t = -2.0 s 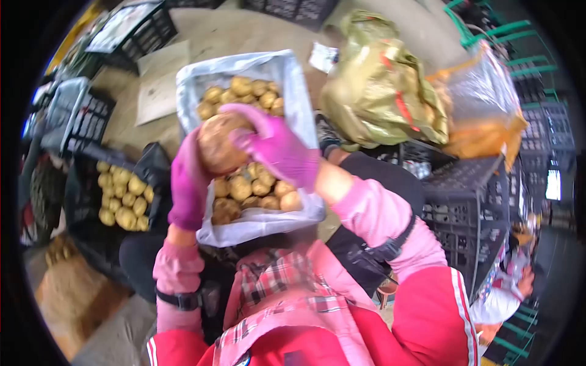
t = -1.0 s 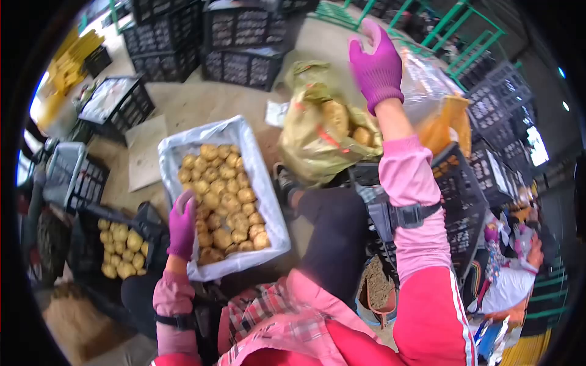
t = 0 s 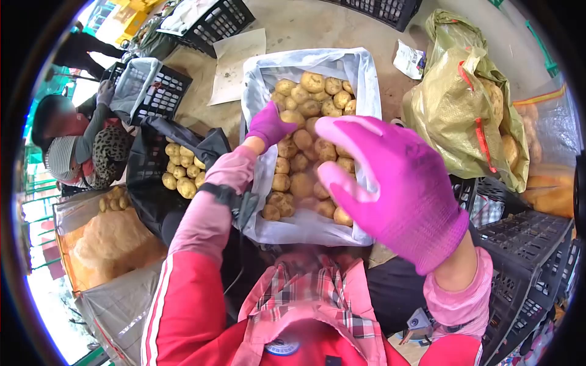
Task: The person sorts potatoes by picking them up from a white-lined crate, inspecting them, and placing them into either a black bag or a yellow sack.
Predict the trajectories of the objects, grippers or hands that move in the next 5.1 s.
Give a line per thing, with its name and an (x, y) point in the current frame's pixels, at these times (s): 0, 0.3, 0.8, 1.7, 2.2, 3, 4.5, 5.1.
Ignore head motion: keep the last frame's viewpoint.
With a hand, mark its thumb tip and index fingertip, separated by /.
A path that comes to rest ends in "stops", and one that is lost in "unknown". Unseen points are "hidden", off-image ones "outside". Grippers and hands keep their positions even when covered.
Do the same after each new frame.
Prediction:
round pale potato: (291, 119) (277, 154) (263, 154) (243, 156) (232, 162) hidden hidden hidden
pale spotted potato: hidden hidden hidden hidden hidden (310, 81) (310, 81) (293, 94)
left hand: (292, 126)/(279, 111) (267, 160)/(271, 130) (236, 154)/(258, 130) (223, 146)/(236, 129) (206, 152)/(229, 141) (292, 113)/(281, 103) (306, 107)/(304, 89) (290, 128)/(294, 96)
right hand: (335, 170)/(330, 126) (286, 181)/(296, 117) (253, 139)/(262, 119) (256, 181)/(243, 130) (243, 187)/(225, 146) (371, 116)/(369, 58) (349, 145)/(344, 91) (346, 147)/(345, 94)

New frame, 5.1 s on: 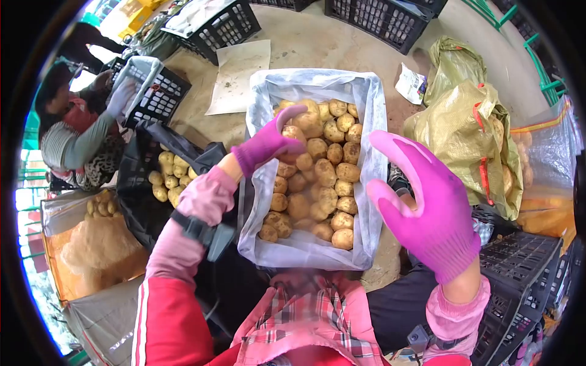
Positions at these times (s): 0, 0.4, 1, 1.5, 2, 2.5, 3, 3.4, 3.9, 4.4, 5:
pale spotted potato: (307, 117) (292, 178) (271, 171) (271, 181) (279, 186) (295, 227) (271, 253) (154, 365) hidden hidden hidden
oval tan potato: (292, 140) (271, 204) (263, 195) (264, 204) (281, 212) (268, 187) (251, 201) (118, 339) hidden hidden hidden
left hand: (301, 153)/(305, 118) (286, 220)/(273, 155) (281, 197)/(268, 149) (288, 211)/(269, 150) (266, 178)/(277, 152) (250, 174)/(263, 145) (215, 184)/(261, 168) (194, 222)/(199, 212) (208, 238)/(215, 230) (261, 195)/(267, 186) (335, 194)/(322, 191)
right hand: (375, 188)/(380, 136) (291, 207)/(311, 146) (271, 174)/(279, 141) (270, 176)/(284, 140) (266, 188)/(275, 157) (273, 204)/(283, 168) (255, 218)/(257, 206) (117, 362)/(120, 321) unknown

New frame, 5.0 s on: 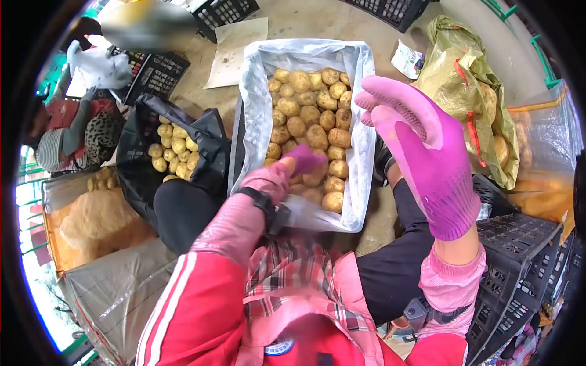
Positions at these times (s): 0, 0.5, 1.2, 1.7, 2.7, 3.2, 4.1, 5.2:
dirt-speckled yellow potato: (314, 174) (273, 154) (268, 140) (269, 139) (256, 134) (251, 137) hidden hidden
large blemished yellow potato: hidden hidden hidden hidden hidden hidden (315, 140) (252, 148)
left hand: (327, 158)/(315, 157) (238, 133)/(266, 135) (233, 131)/(263, 121) (242, 138)/(258, 119) (232, 130)/(260, 115) (231, 134)/(255, 112) (320, 144)/(309, 137) (222, 138)/(262, 127)
right hand: (379, 114)/(368, 85) (265, 177)/(283, 133) (258, 157)/(288, 123) (258, 157)/(281, 123) (254, 151)/(265, 103) (259, 135)/(264, 103) (365, 116)/(329, 75) (242, 160)/(269, 110)

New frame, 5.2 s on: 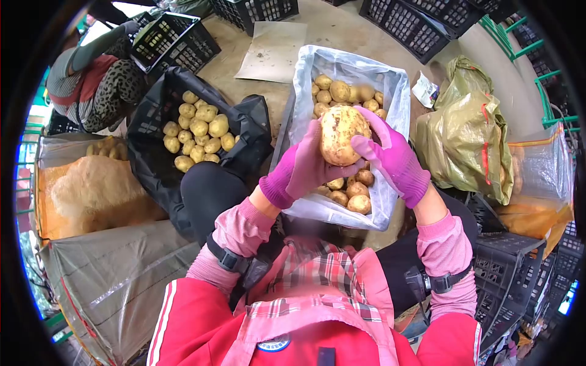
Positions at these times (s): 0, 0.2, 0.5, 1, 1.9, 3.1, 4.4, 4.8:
large blemished yellow potato: (344, 135) (341, 135) (340, 134) (329, 131) (324, 134) (322, 127) (331, 136) (331, 135)
left hand: (319, 119)/(351, 121) (325, 124)/(342, 116) (330, 128)/(340, 106) (340, 144)/(327, 114) (328, 135)/(331, 113) (309, 115)/(326, 101) (335, 149)/(317, 108) (327, 121)/(328, 107)
right hand: (350, 141)/(357, 108) (354, 130)/(354, 112) (355, 123)/(350, 110) (322, 151)/(331, 107) (341, 103)/(345, 87) (338, 108)/(342, 90) (339, 125)/(340, 101) (320, 156)/(332, 108)

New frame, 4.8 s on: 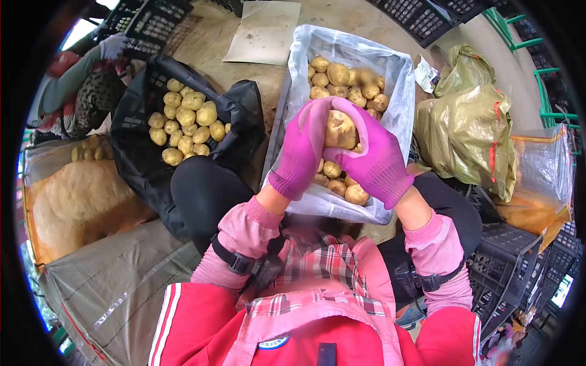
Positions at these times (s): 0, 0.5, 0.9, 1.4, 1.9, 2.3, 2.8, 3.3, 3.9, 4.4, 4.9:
large blemished yellow potato: (338, 131) (344, 112) (336, 122) (330, 128) (535, 170) (505, 164) stops
yellow woven sack with red trim: (466, 139) (466, 139) (466, 139) (466, 139) (466, 139) (466, 139) (484, 148) (504, 162) (530, 198) (530, 198) (511, 147)
left hand: (334, 115)/(334, 97) (343, 141)/(330, 105) (329, 115)/(344, 105) (303, 111)/(331, 120) (340, 150)/(339, 146) (322, 154)/(322, 149) (520, 142)/(509, 99) (503, 113)/(493, 113) (329, 136)/(333, 130) (498, 130)/(469, 88) (473, 76)/(465, 79)
right hand: (326, 154)/(340, 100) (310, 162)/(298, 132) (366, 99)/(351, 94) (340, 122)/(334, 99) (523, 155)/(538, 149) (505, 161)/(511, 156) (495, 187)/(496, 184) (517, 181)/(517, 181) (536, 191)/(549, 164) (532, 174)/(541, 192) (514, 146)/(511, 147)

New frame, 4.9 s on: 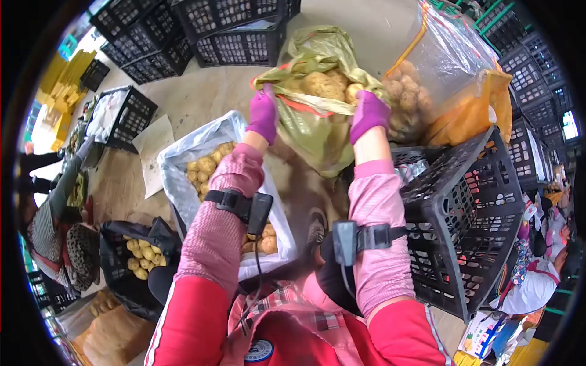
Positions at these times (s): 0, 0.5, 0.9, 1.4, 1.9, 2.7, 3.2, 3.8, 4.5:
yellow woven sack with red trim: (319, 112) (355, 86) (398, 72) (384, 79) (368, 94) (385, 85) (373, 87) (337, 107) (337, 107)
small brown potato: hidden hidden hidden hidden hidden hidden hidden (227, 247) (203, 205)
left hand: (266, 81)/(273, 85) (283, 70)/(285, 67) (347, 56)/(353, 43) (350, 58)/(339, 54) (345, 55)/(323, 43) (362, 37)/(369, 14) (336, 64)/(334, 48) (223, 234)/(218, 225) (208, 212)/(200, 193)
right hand: (359, 90)/(362, 91) (396, 79)/(388, 75) (430, 83)/(423, 75) (432, 88)/(423, 77) (432, 94)/(422, 82) (448, 97)/(451, 99) (363, 89)/(364, 87) (163, 218)/(156, 185) (177, 219)/(173, 194)

